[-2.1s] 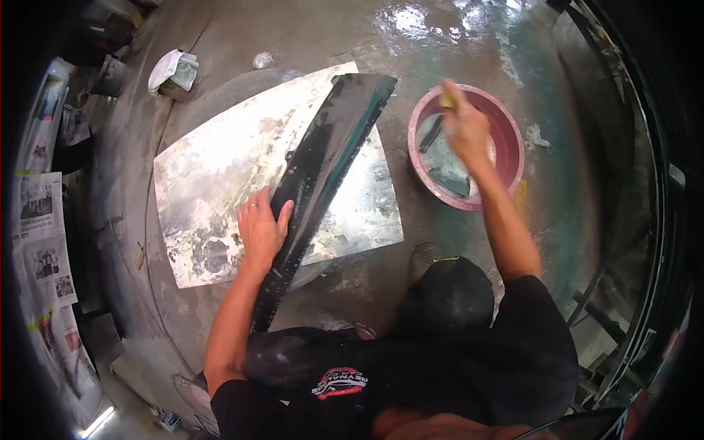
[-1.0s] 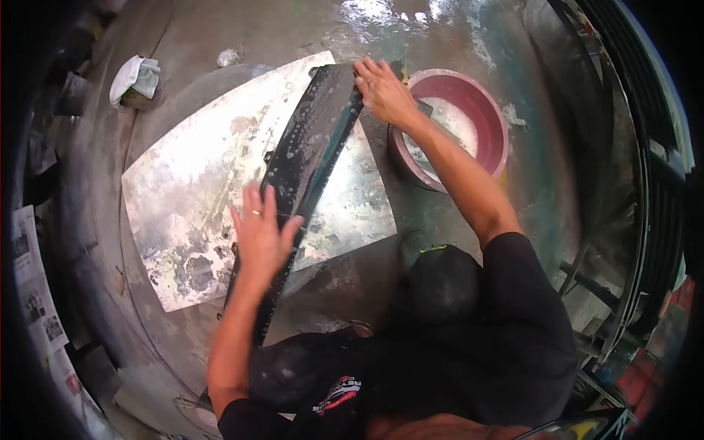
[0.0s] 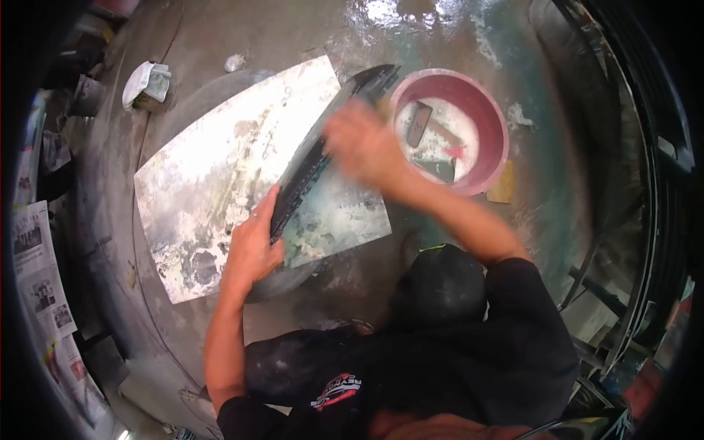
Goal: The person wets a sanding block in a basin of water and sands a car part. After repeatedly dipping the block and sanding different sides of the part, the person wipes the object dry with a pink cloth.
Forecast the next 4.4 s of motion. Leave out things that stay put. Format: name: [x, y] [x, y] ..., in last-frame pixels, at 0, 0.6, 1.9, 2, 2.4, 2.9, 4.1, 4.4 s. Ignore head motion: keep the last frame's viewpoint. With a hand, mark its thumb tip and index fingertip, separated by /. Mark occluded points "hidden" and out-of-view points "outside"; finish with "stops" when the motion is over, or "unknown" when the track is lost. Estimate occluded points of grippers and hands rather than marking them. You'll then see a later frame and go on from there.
long black car trim panel: [297, 185] [288, 166] [279, 168] [292, 153] [306, 168] [320, 189] [353, 176] [356, 176]
yellow-backed folded sandpaper: [380, 110] [393, 85] [312, 132] [317, 132] [353, 103] [463, 101] [410, 122] [413, 122]
left hand: [272, 236]/[274, 182] [260, 231]/[260, 184] [260, 227]/[258, 179] [263, 226]/[260, 179] [273, 239]/[276, 180] [303, 257]/[295, 197] [367, 203]/[333, 145] [367, 201]/[339, 147]
right hand: [335, 141]/[333, 127] [365, 110]/[357, 94] [312, 177]/[293, 167] [317, 179]/[297, 170] [337, 155]/[332, 142] [446, 100]/[443, 100] [376, 158]/[370, 134] [372, 157]/[361, 133]

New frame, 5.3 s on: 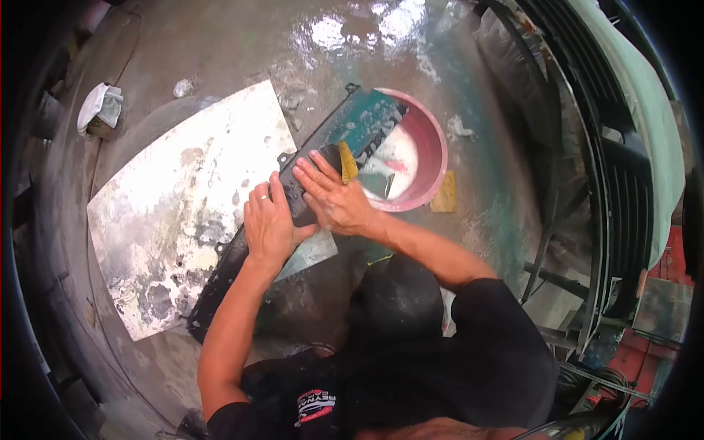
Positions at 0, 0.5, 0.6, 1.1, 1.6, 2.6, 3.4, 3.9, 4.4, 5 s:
yellow-backed folded sandpaper: [342, 162] [396, 105] [379, 121] [399, 105] [329, 146] [368, 160] [394, 100] [345, 128] [370, 89] [381, 109]
left hand: [308, 225]/[273, 170] [312, 223]/[284, 173] [315, 226]/[291, 173] [314, 226]/[286, 173] stops
right hand: [320, 168]/[315, 146] [360, 109]/[357, 97] [342, 151]/[335, 134] [363, 113]/[362, 99] [317, 157]/[311, 140] [339, 188]/[330, 165] [352, 126]/[348, 109] [329, 137]/[328, 129] [336, 112]/[334, 103] [350, 132]/[344, 114]

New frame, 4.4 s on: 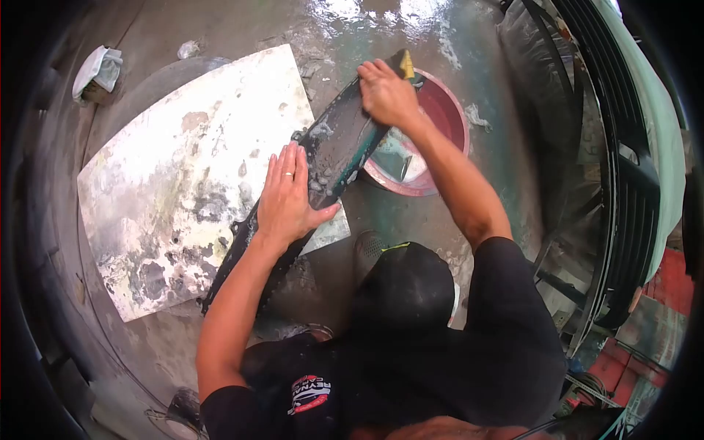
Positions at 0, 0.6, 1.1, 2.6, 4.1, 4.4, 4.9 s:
long black car trim panel: [310, 178] [313, 177] [311, 191] [347, 140] [359, 137] [362, 125] [365, 132]
yellow-backed folded sandpaper: [401, 66] [412, 88] [432, 79] [460, 72] [446, 115] [390, 159] [449, 95]
left hand: [332, 204]/[298, 147] [332, 203]/[299, 144] [333, 210]/[290, 143] [322, 195]/[272, 139] [322, 195]/[307, 130] [319, 196]/[309, 132] [322, 199]/[313, 135]
right hand: [363, 86]/[361, 75] [376, 108]/[371, 88] [394, 84]/[395, 69] [432, 73]/[430, 57] [406, 129]/[404, 108] [368, 171]/[358, 144] [445, 97]/[446, 83]

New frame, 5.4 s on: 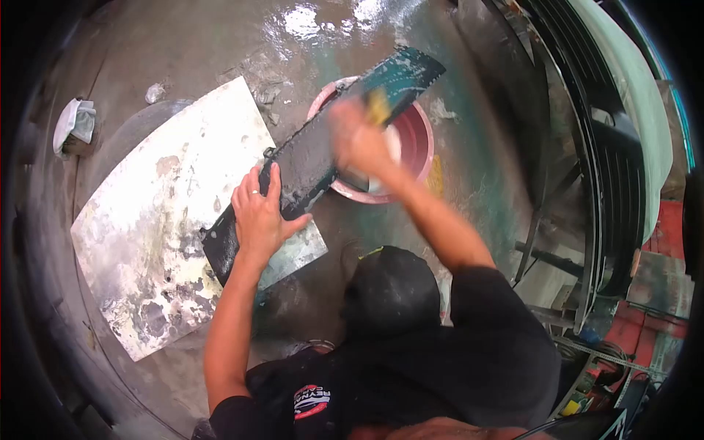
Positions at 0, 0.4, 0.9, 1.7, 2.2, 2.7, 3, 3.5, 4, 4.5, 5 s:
long black car trim panel: [317, 154] [314, 159] [310, 164] [328, 146] [320, 150] [321, 144] [311, 158] [316, 151] [322, 152] [241, 33] [264, 185]
yellow-backed folded sandpaper: [375, 107] [331, 129] [379, 84] [425, 78] [368, 104] [317, 159] [409, 79] [341, 124] hidden hidden hidden
right hand: [340, 131]/[335, 113] [316, 146]/[310, 124] [334, 88]/[335, 75] [383, 75]/[384, 66] [336, 129]/[333, 113] [302, 195]/[290, 173] [368, 76]/[372, 66] [315, 156]/[308, 136] [386, 129]/[376, 126] outside [257, 132]/[251, 115]

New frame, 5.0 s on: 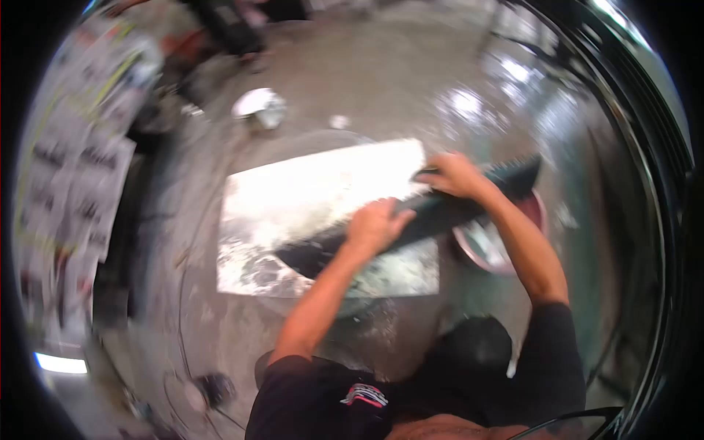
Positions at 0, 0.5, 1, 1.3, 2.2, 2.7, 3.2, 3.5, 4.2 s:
long black car trim panel: [416, 218] [410, 224] [427, 215] [435, 219] [437, 215] [433, 215] [429, 215] [429, 214] [423, 220]
yellow-backed folded sandpaper: hidden [508, 222] [496, 225] [537, 178] [489, 190] [523, 153] [454, 184] [466, 190] [489, 169]
left hand: [410, 209]/[392, 201] [412, 224]/[402, 202] [423, 245]/[408, 196] [434, 246]/[411, 201] [436, 242]/[418, 202] unknown
right hand: [424, 180]/[423, 168] [502, 222]/[505, 219] [495, 224]/[497, 223] [518, 173]/[521, 159] [488, 172]/[490, 161] [499, 152]/[502, 149] [439, 197]/[439, 188] [461, 191]/[463, 184] [453, 188]/[451, 178]

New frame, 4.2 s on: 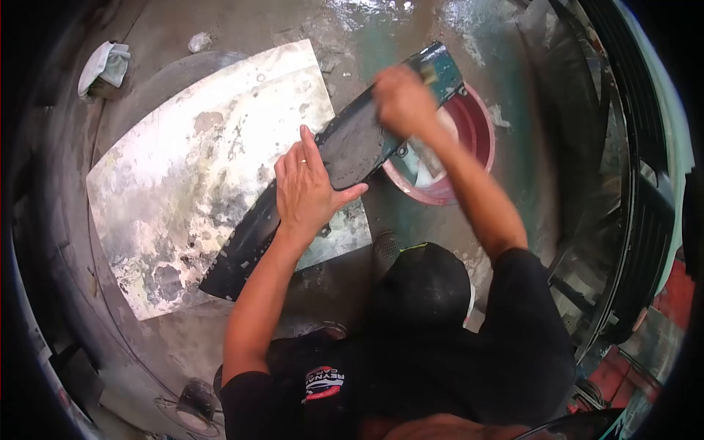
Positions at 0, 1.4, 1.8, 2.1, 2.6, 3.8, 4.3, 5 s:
long black car trim panel: [336, 159] [357, 147] [355, 144] [351, 148] [337, 156] [359, 144] [364, 139] [354, 142]
yellow-backed folded sandpaper: [425, 75] [463, 112] [438, 106] [418, 97] [378, 122] [481, 84] [482, 96] [427, 75]
left hand: [359, 184]/[302, 122] [352, 190]/[338, 136] [351, 188]/[338, 133] [353, 187]/[338, 134] [346, 186]/[313, 126] [337, 204]/[322, 145] [340, 197]/[303, 145] [345, 195]/[300, 148]
right hand: [370, 102]/[366, 88] [422, 109]/[431, 90] [407, 119]/[405, 99] [385, 119]/[384, 91] [355, 162]/[340, 132] [449, 82]/[449, 61] [446, 96]/[449, 75] [388, 94]/[384, 83]

